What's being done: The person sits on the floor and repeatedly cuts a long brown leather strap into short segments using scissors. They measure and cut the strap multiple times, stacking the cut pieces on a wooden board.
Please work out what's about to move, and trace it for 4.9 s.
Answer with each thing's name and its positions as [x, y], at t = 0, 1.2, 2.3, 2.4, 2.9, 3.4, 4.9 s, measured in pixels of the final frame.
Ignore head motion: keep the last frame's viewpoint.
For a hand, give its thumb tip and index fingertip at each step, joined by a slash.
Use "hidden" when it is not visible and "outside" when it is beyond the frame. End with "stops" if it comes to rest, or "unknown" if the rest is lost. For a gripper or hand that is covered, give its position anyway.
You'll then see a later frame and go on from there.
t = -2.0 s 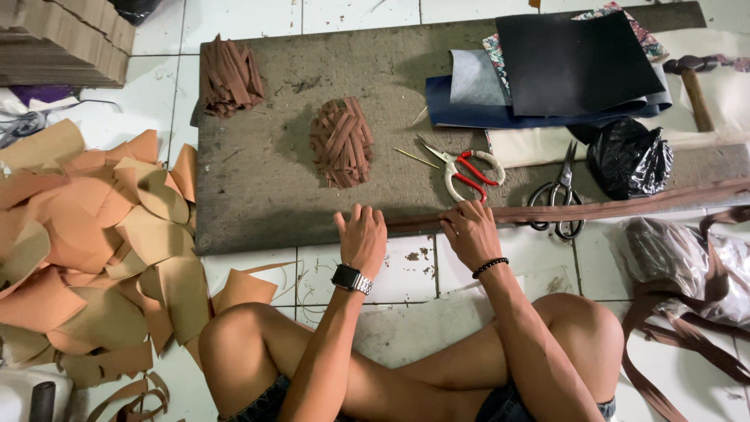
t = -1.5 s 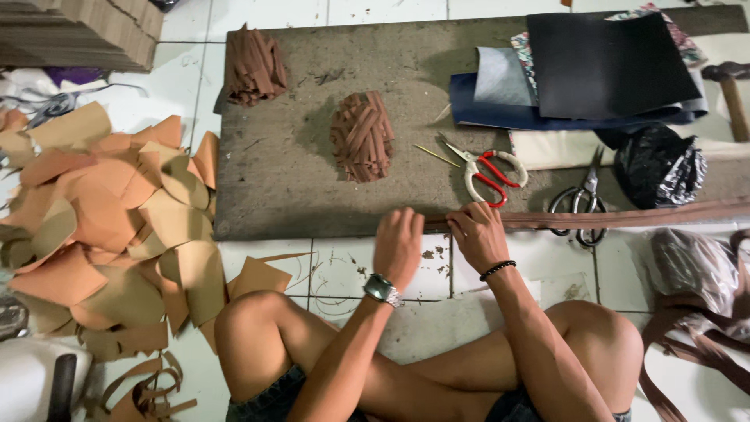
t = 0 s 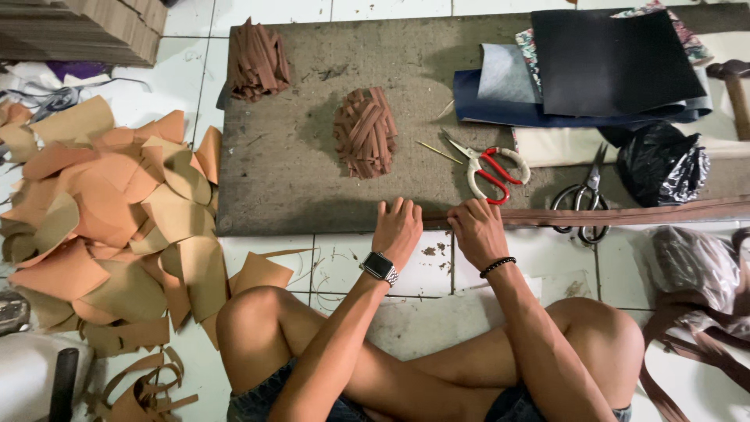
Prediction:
long brown strap: [574, 217] [566, 218] [553, 220] [552, 220] [553, 220] [557, 221] [592, 221]
left hand: [410, 219]/[411, 215] [412, 221]/[413, 217] [413, 223]/[413, 219] [412, 223]/[413, 219] [418, 222]/[418, 218] [417, 222]/[419, 218] [432, 248]/[423, 207]
right hand: [449, 220]/[452, 217] [449, 220]/[451, 218] [448, 219]/[448, 217] [448, 219]/[447, 217] [450, 218]/[452, 217] [451, 217]/[455, 217] [449, 250]/[466, 212]

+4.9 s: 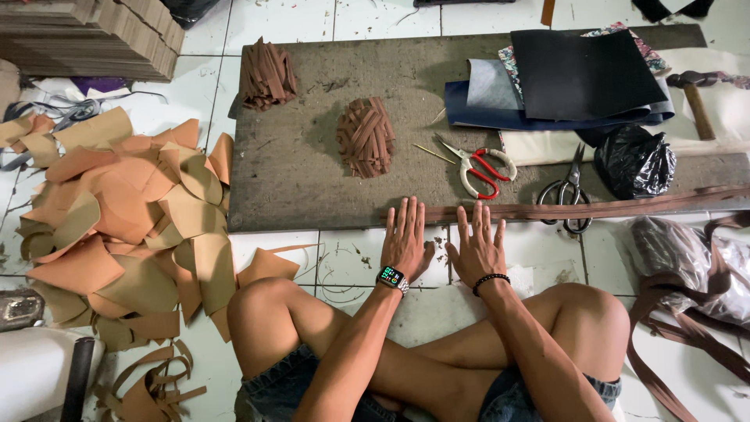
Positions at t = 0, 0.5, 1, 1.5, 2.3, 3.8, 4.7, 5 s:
red and white handled scissors: [475, 165] [475, 165] [475, 165] [475, 165] [477, 192] [449, 263] stops
left hand: [430, 243]/[421, 205] [430, 241]/[420, 203] [430, 241]/[420, 202] [434, 243]/[424, 201] [435, 242]/[420, 203] [434, 241]/[424, 200] [434, 207]/[427, 205] [432, 206]/[426, 214]
right hand: [447, 243]/[461, 208] [449, 244]/[462, 207] [459, 243]/[477, 205] [492, 239]/[522, 207] [463, 204]/[475, 175] [435, 255]/[437, 263] stops

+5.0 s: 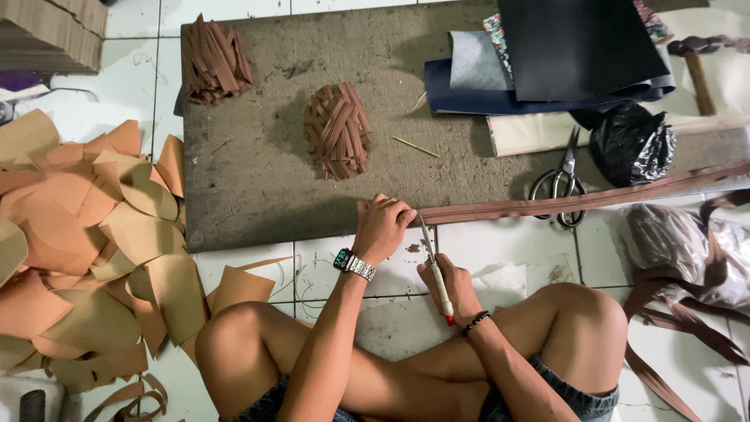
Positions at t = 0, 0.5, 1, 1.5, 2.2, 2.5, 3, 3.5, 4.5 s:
red and white handled scissors: [436, 273] [435, 265] [433, 260] [431, 262] [457, 178] [468, 155] stops
long brown strap: [568, 204] [553, 205] [549, 206] [555, 206] [568, 203] [568, 203] [568, 203] [554, 204] [568, 203]
short brown strap piece: hidden hidden hidden hidden [400, 213] [397, 205] [360, 160] [345, 145] hidden
left hand: [416, 211]/[410, 218] [415, 209]/[409, 217] [412, 212]/[407, 219] [413, 210]/[408, 218] [409, 210]/[405, 216] [399, 198]/[401, 196] [334, 197]/[335, 189] [370, 204]/[372, 198] [411, 213]/[404, 214]
right hand: [422, 267]/[429, 270] [419, 255]/[428, 263] [418, 252]/[427, 260] [419, 252]/[426, 260] [471, 185]/[467, 166] [439, 191]/[434, 182] [365, 166]/[366, 170] [438, 208]/[436, 199] [474, 212]/[472, 202]

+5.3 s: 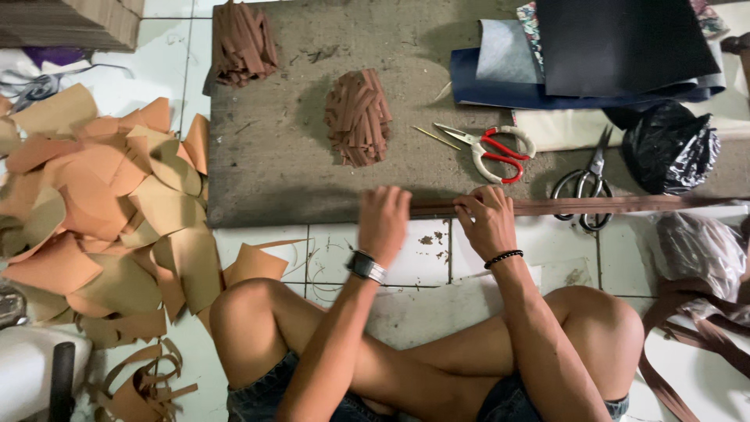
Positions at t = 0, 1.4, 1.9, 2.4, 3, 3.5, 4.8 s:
red and white handled scissors: [489, 149] [489, 149] [489, 149] [489, 149] [489, 149] [489, 149] [452, 272]
long brown strap: [574, 205] [563, 209] [564, 208] [565, 207] [565, 207] [566, 207] [589, 210]
left hand: [401, 205]/[407, 199] [424, 232]/[419, 197] [423, 232]/[417, 198] [422, 232]/[417, 197] [421, 234]/[419, 196] [420, 236]/[428, 200] [419, 236]/[428, 202]
right hand: [458, 210]/[458, 205] [468, 204]/[474, 201] [466, 203]/[472, 201] [467, 203]/[472, 199] [460, 199]/[465, 191] [461, 206]/[459, 205] [437, 263]/[443, 272]

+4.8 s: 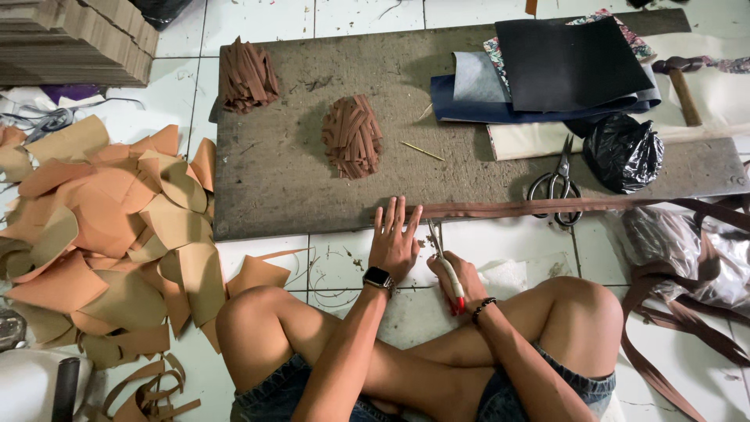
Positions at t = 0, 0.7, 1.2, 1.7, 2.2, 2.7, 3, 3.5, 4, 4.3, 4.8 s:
red and white handled scissors: [446, 270] [440, 263] [441, 267] [441, 260] [440, 256] [437, 251] [436, 253] [462, 183] [472, 161] stops
long brown strap: [562, 205] [555, 204] [565, 204] [555, 201] [542, 199] [534, 194] [550, 196] stops
short brown strap piece: hidden hidden hidden hidden hidden hidden [377, 206] [404, 206] [412, 210] [370, 133] [365, 133]
left hand: [414, 238]/[421, 205] [413, 237]/[420, 203] [416, 214]/[413, 191] [422, 209]/[415, 214] [420, 205]/[415, 211] [420, 202]/[414, 209] [421, 203]/[415, 210] [411, 199]/[409, 202] [403, 191]/[405, 192] [366, 193]/[375, 186] [396, 200]/[398, 197]
right hand: [432, 261]/[438, 271] [425, 251]/[434, 262] [431, 260]/[437, 266] [427, 254]/[432, 257] [427, 248]/[432, 253] [422, 237]/[430, 249] [425, 239]/[430, 249] [471, 187]/[471, 171] [414, 211]/[419, 216] [369, 135]/[374, 138] [466, 213]/[464, 206]

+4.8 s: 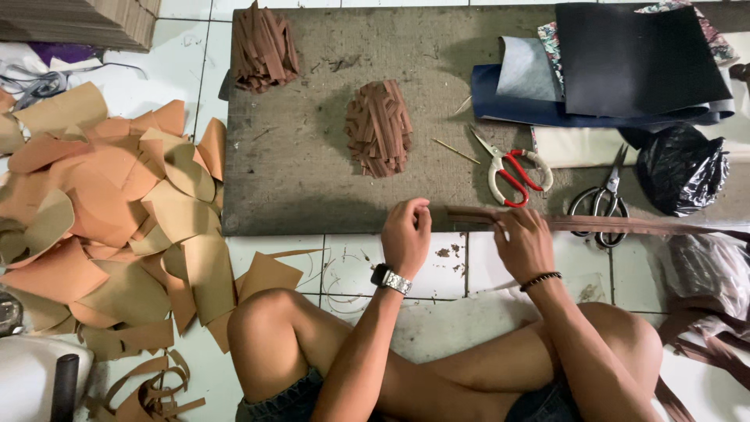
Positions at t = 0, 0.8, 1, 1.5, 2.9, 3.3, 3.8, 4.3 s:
long brown strap: [598, 224] [637, 220] [634, 220] [656, 225] [593, 215] stops
left hand: [424, 209]/[426, 206] [443, 211]/[441, 213] [433, 210]/[426, 215] [425, 224]/[419, 227] [448, 245]/[442, 209] stops
right hand: [498, 227]/[497, 219] [501, 222]/[505, 213] [513, 226]/[512, 227] [556, 225]/[564, 212] [554, 216]/[550, 206] [557, 213]/[550, 204] [597, 209]/[585, 199] [602, 212]/[596, 204]

